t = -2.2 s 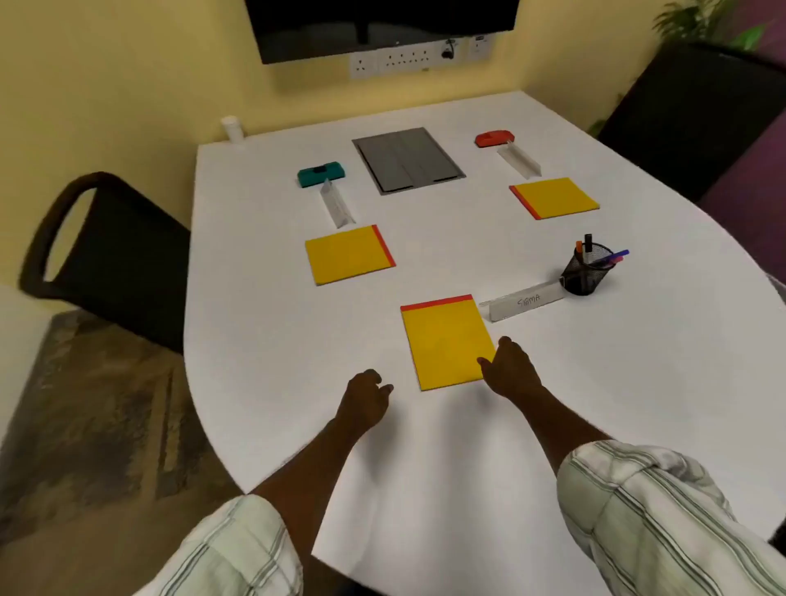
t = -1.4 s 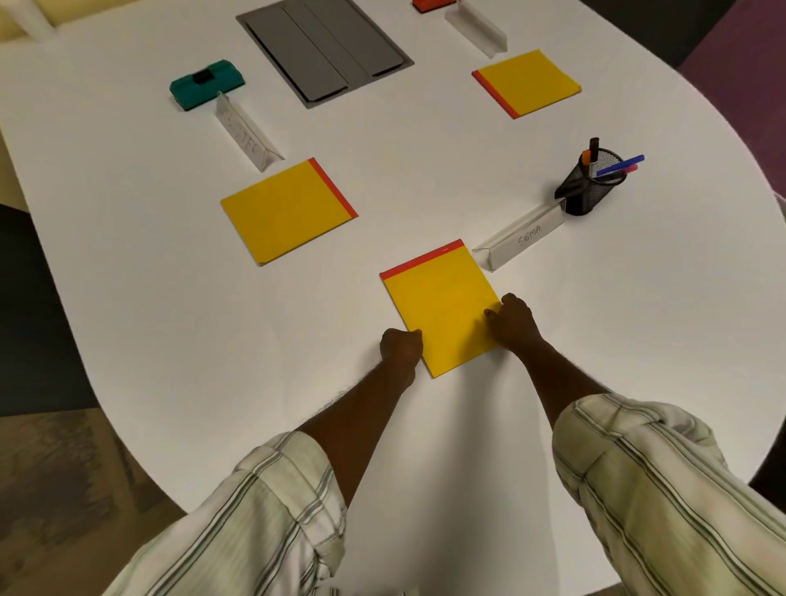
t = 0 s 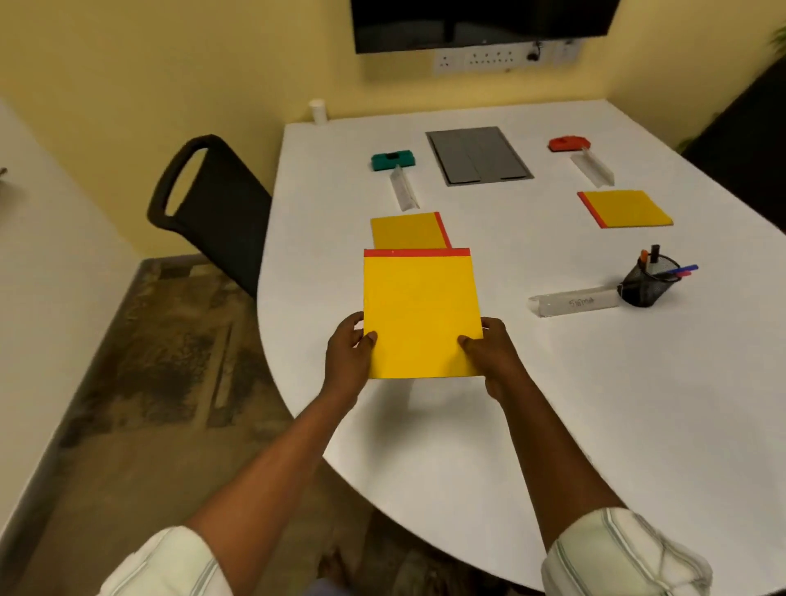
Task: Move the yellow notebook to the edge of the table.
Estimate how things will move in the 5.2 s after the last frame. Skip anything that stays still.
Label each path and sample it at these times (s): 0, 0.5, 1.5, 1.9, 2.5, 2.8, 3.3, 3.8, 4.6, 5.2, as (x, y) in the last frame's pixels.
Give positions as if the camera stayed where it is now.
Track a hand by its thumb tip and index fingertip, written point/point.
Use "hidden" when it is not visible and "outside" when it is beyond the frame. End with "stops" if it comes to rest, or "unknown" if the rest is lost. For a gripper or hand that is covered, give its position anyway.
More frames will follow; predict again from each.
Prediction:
yellow notebook with red binding: (421, 312) (216, 316) outside (14, 154) (60, 99) (109, 77) (180, 61) (247, 55) (330, 82) (358, 94)
left hand: (369, 331)/(367, 311) (141, 357)/(132, 327) outside outside (18, 107)/(19, 93) (70, 82)/(72, 69) (150, 60)/(156, 50) (225, 47)/(235, 41) (312, 73)/(315, 80) (340, 73)/(347, 77)
right hand: (460, 334)/(474, 321) (260, 329)/(278, 305) (31, 216)/(46, 201) (54, 164)/(69, 154) (76, 107)/(95, 101) (123, 89)/(135, 82) (185, 72)/(197, 67) (245, 62)/(255, 64) (327, 85)/(336, 90) (355, 103)/(360, 105)

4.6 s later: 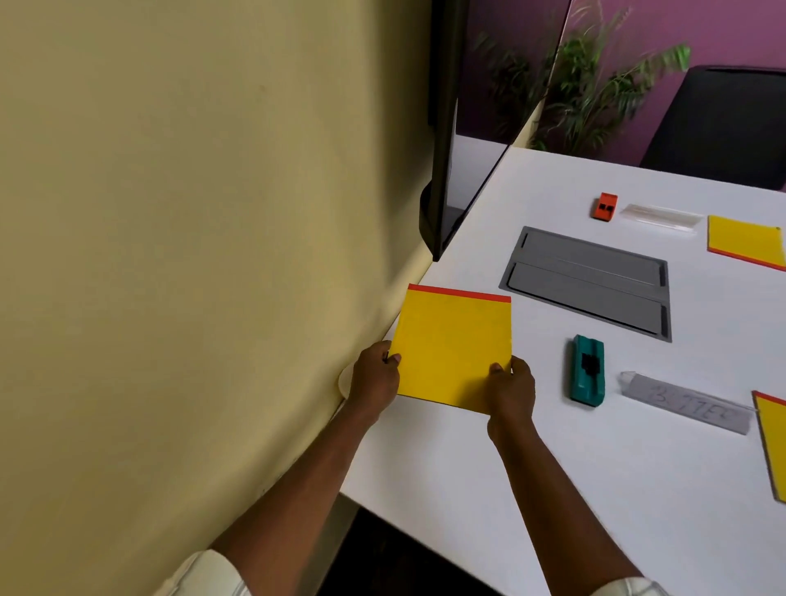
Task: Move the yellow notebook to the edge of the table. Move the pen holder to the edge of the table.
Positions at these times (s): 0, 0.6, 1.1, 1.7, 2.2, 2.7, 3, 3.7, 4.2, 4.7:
yellow notebook with red binding: (451, 348) (449, 332) (436, 339) (428, 348) (428, 344) (428, 342) (428, 340) (434, 326) stops
left hand: (394, 359)/(392, 361) (387, 306)/(386, 302) (389, 303)/(397, 311) (391, 307)/(384, 307) (391, 309)/(383, 307) (396, 309)/(387, 304) (398, 314)/(388, 309) (430, 380)/(427, 361) (483, 563)/(485, 516) outside
right hand: (501, 365)/(503, 356) (479, 338)/(477, 334) (460, 345)/(462, 339) (443, 357)/(454, 357) (444, 355)/(453, 355) (443, 357)/(459, 356) (453, 359)/(468, 355) (464, 406)/(477, 405) outside/(501, 577) outside

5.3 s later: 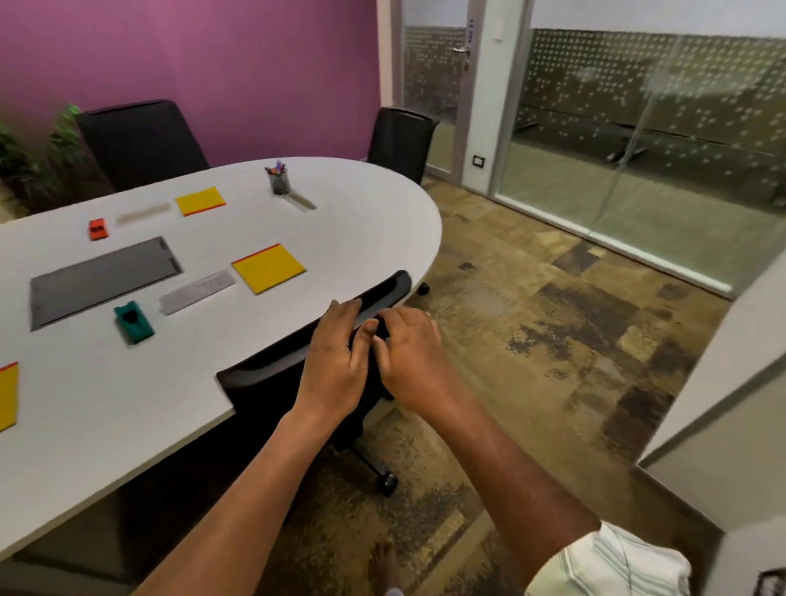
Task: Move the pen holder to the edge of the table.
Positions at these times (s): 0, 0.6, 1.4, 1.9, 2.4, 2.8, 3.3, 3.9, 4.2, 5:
left hand: (375, 319)/(364, 295) (504, 173)/(501, 166) (528, 129)/(515, 121) (504, 99)/(493, 92) (490, 87)/(476, 81) (488, 64)/(475, 57) (455, 43)/(441, 43) (413, 51)/(398, 50) (392, 53)/(377, 53) (322, 67)/(308, 70)
right hand: (379, 332)/(386, 312) (507, 200)/(518, 191) (544, 131)/(552, 122) (513, 108)/(519, 100) (497, 90)/(501, 84) (486, 73)/(487, 66) (451, 55)/(450, 49) (411, 54)/(408, 50) (389, 56)/(383, 53) (317, 69)/(309, 67)

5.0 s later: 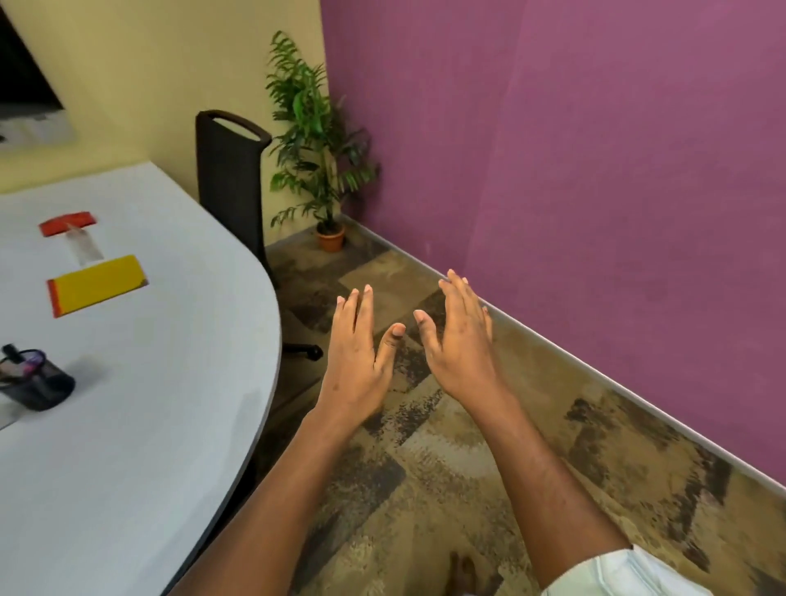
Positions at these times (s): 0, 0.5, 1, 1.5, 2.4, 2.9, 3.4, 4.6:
black mesh pen holder with pens: (34, 381) (34, 381) (34, 381) (34, 381) (34, 381) (40, 372) (45, 362) (212, 456)
left hand: (395, 325)/(365, 285) (331, 253)/(293, 236) (157, 272)/(112, 282) (43, 315)/outside (57, 362)/outside (54, 356)/(13, 362) (61, 345)/(14, 349) (277, 429)/(209, 471)
right hand: (417, 308)/(437, 276) (335, 235)/(339, 211) (205, 248)/(203, 226) (103, 286)/(101, 265) (59, 362)/(35, 344) (50, 359)/(29, 347) (60, 349)/(31, 335) (281, 422)/(188, 415)

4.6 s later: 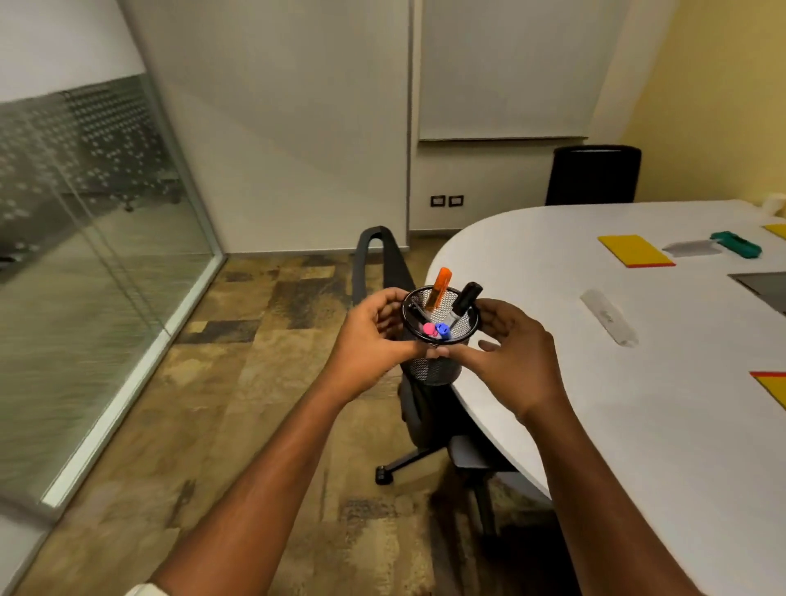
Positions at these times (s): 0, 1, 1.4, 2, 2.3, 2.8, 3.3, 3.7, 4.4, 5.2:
black mesh pen holder with pens: (438, 333) (284, 195) (236, 157) (282, 123) (312, 110) (354, 99) (408, 97) (448, 97) (504, 108) (580, 118)
left hand: (422, 351)/(406, 299) (271, 195)/(264, 171) (218, 149)/(220, 130) (271, 113)/(273, 101) (302, 103)/(305, 92) (344, 91)/(353, 84) (398, 90)/(408, 88) (440, 92)/(447, 87) (497, 104)/(507, 98) (573, 112)/(586, 107)
right hand: (421, 348)/(446, 299) (266, 176)/(289, 157) (214, 140)/(245, 128) (269, 108)/(288, 98) (299, 97)/(317, 88) (341, 87)/(361, 83) (396, 88)/(414, 82) (438, 87)/(455, 82) (496, 101)/(513, 97) (574, 112)/(592, 110)

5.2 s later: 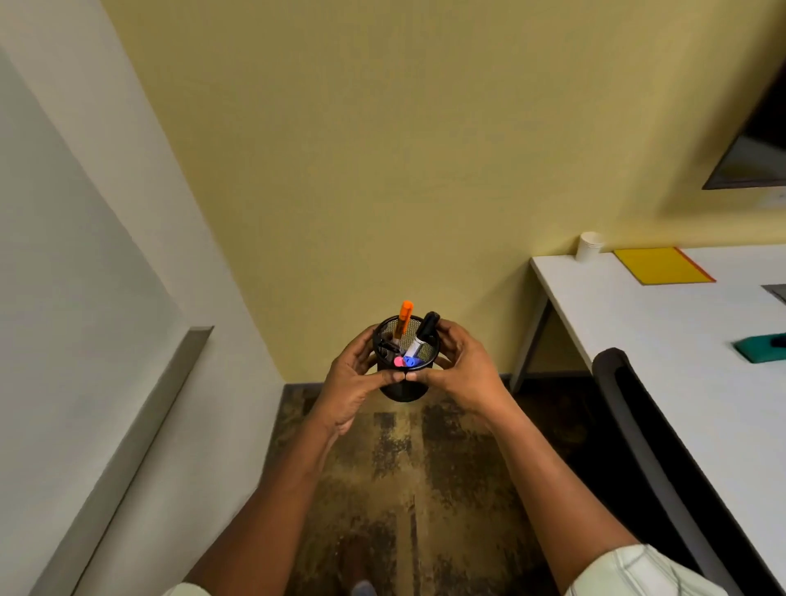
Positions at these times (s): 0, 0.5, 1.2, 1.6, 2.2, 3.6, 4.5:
black mesh pen holder with pens: (405, 356) (444, 251) (559, 214) (600, 201) (644, 196) outside outside
left hand: (406, 377)/(392, 324) (433, 265)/(440, 236) (548, 226)/(560, 202) (589, 210)/(605, 186) (634, 197)/(657, 182) (771, 235)/(779, 236) (764, 239)/(762, 238)
right hand: (409, 373)/(429, 321) (434, 265)/(470, 236) (547, 226)/(581, 201) (588, 209)/(623, 191) (628, 204)/(671, 187) (772, 235)/outside (782, 234)/outside

